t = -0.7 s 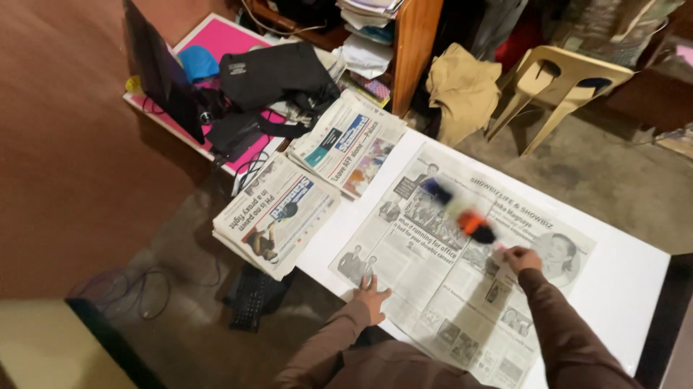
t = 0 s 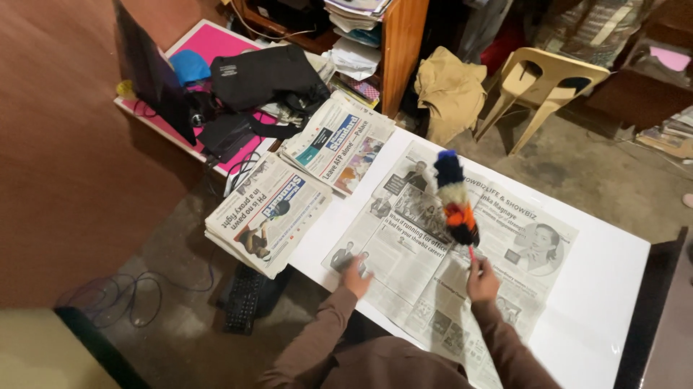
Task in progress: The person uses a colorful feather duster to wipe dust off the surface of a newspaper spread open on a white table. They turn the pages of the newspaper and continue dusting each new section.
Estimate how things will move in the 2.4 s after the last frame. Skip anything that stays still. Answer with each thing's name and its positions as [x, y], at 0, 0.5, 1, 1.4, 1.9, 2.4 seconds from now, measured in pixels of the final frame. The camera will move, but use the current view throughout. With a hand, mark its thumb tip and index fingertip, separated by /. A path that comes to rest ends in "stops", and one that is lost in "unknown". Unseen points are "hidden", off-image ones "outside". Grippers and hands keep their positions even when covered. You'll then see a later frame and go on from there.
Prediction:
colorful feather duster: [458, 209] [377, 264] [382, 312] [402, 335] [401, 305] [415, 266]
left hand: [373, 273]/[366, 254] [439, 293]/[434, 269] [438, 286]/[433, 258] [446, 284]/[434, 251] [427, 267]/[418, 244] [418, 260]/[423, 249]
right hand: [471, 263]/[472, 264] [427, 315]/[422, 303] [430, 358]/[426, 329] [431, 361]/[422, 340] [449, 358]/[443, 351] [424, 325]/[426, 319]

